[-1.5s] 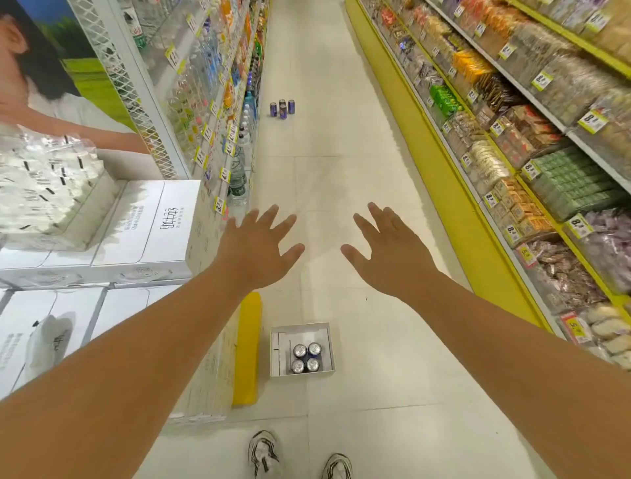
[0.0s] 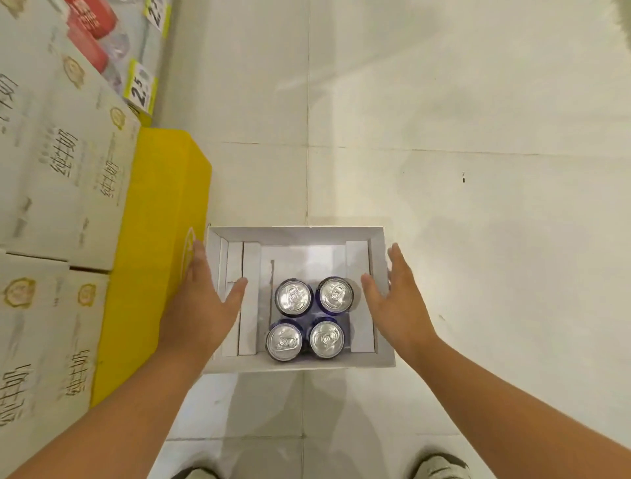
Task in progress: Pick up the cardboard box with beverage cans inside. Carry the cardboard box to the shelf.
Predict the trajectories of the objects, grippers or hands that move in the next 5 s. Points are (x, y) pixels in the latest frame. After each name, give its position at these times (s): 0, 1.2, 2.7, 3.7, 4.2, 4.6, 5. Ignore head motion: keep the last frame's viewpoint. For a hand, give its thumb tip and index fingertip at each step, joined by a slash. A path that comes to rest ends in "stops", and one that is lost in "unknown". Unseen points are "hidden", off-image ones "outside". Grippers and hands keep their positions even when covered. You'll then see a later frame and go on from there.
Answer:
white cardboard box: (299, 298) (406, 186) hidden hidden hidden hidden outside
blue Pepsi can: (294, 298) (394, 181) hidden hidden hidden hidden outside
blue Pepsi can: (334, 296) (482, 197) hidden hidden hidden outside outside
blue Pepsi can: (285, 341) (376, 311) hidden hidden hidden hidden hidden
blue Pepsi can: (326, 339) (517, 301) hidden hidden hidden hidden outside
left hand: (244, 278)/(197, 238) (171, 137)/(160, 202) unknown
right hand: (365, 275)/(392, 245) (611, 139)/(558, 146) unknown

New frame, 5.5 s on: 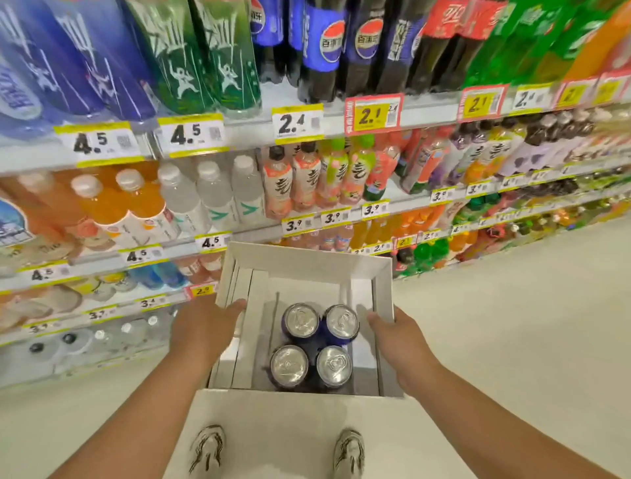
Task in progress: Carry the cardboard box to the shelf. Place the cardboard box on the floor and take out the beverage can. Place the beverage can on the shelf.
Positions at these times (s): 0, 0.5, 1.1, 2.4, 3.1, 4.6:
white cardboard box: (304, 321) (280, 377) (268, 397) (254, 381) (253, 383) hidden
blue Pepsi can: (301, 323) (277, 376) (267, 394) (253, 381) (254, 381) (198, 229)
blue Pepsi can: (340, 324) (307, 366) (287, 385) (269, 375) (269, 374) (244, 224)
blue Pepsi can: (289, 366) (275, 415) (268, 421) (253, 397) (253, 397) hidden
blue Pepsi can: (333, 366) (308, 401) (289, 410) (270, 393) (270, 393) hidden
left hand: (243, 296)/(224, 304) (225, 368)/(216, 387) (232, 393)/(227, 407) (227, 381)/(216, 386) (263, 387)/(249, 373) (213, 232)/(189, 205)
right hand: (370, 308)/(366, 314) (327, 346)/(324, 340) (298, 369)/(297, 361) (280, 363)/(286, 354) (265, 385)/(268, 358) (228, 226)/(231, 197)

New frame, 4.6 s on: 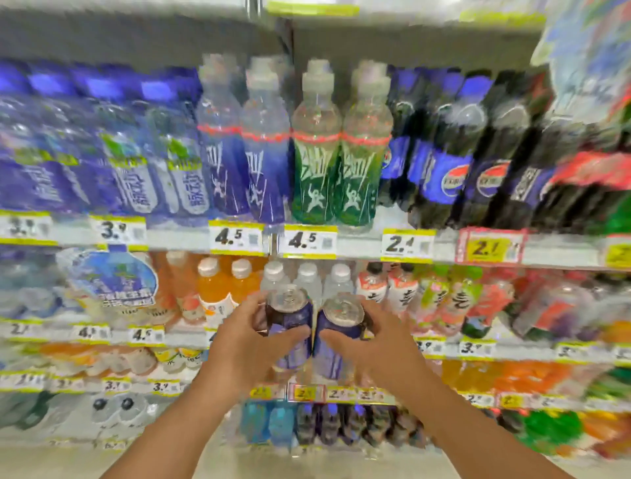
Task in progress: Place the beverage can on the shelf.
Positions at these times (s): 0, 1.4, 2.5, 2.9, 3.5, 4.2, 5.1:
blue Pepsi can: (289, 328) outside outside outside outside outside hidden
blue Pepsi can: (338, 336) outside outside outside outside outside hidden
left hand: (302, 335)/(288, 303) outside outside outside outside outside (357, 290)/(321, 230)
right hand: (322, 334)/(331, 304) outside outside outside outside outside (388, 314)/(385, 238)

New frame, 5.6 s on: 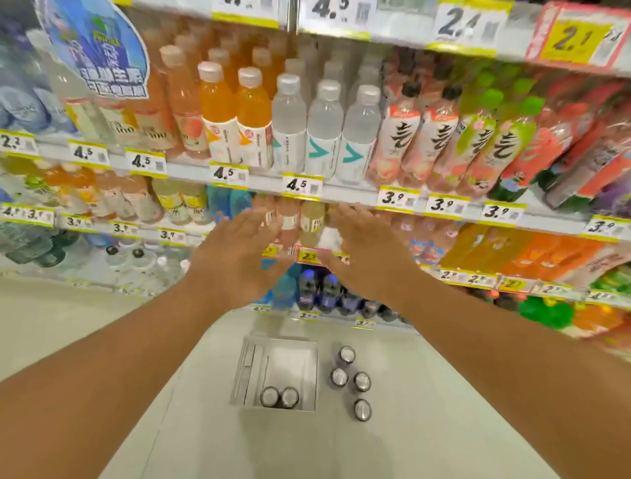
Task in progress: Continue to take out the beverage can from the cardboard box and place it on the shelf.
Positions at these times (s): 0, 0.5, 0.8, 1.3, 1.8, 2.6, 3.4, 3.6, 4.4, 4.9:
blue Pepsi can: (270, 397) (270, 397) (270, 397) (270, 397) (270, 396) (273, 373) (293, 227) outside hidden hidden
blue Pepsi can: (289, 398) (289, 398) (289, 398) (289, 398) (287, 397) (293, 367) (345, 240) (406, 73) hidden hidden
left hand: (290, 259)/(279, 227) (275, 348)/(268, 322) (275, 368)/(271, 342) (274, 396)/(277, 367) (269, 403)/(277, 384) (281, 383)/(278, 360) (310, 247)/(299, 204) (354, 56)/outside unknown
right hand: (320, 250)/(333, 213) (291, 352)/(298, 320) (286, 371)/(290, 343) (295, 396)/(284, 373) (288, 405)/(281, 387) (285, 375)/(294, 352) (326, 252)/(342, 217) (371, 108)/(392, 63) unknown

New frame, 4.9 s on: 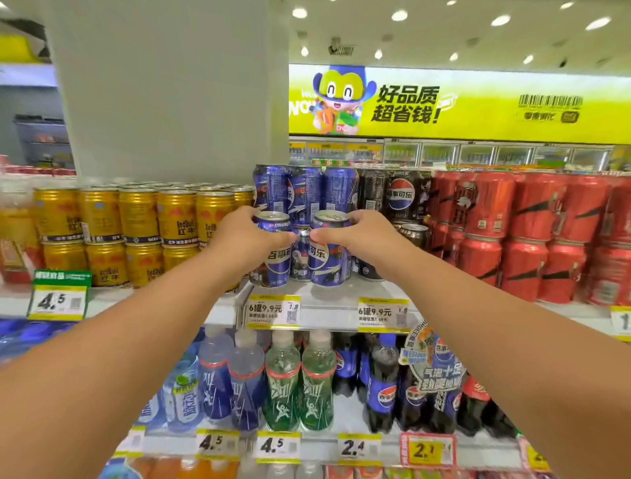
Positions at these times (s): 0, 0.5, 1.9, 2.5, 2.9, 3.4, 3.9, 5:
blue Pepsi can: (271, 249) (272, 261) stops
blue Pepsi can: (330, 249) (309, 263) stops
left hand: (297, 232)/(272, 218) (293, 246)/(261, 228) (297, 338)/(269, 297) outside/(272, 413) outside outside outside outside
right hand: (308, 227)/(336, 216) (291, 245)/(320, 232) (344, 337)/(346, 303) outside/(324, 411) outside outside outside outside

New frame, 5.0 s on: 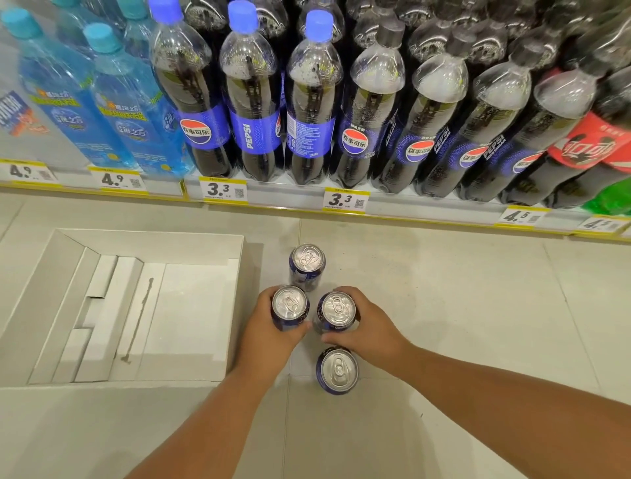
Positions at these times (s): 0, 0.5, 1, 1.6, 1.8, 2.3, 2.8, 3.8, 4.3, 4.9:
blue Pepsi can: (290, 307) (278, 286) hidden hidden hidden hidden hidden hidden hidden hidden
blue Pepsi can: (337, 311) (346, 278) hidden hidden hidden hidden hidden hidden hidden hidden
left hand: (310, 328)/(292, 296) (314, 308)/(285, 272) unknown
right hand: (323, 342)/(332, 297) (329, 308)/(346, 267) unknown

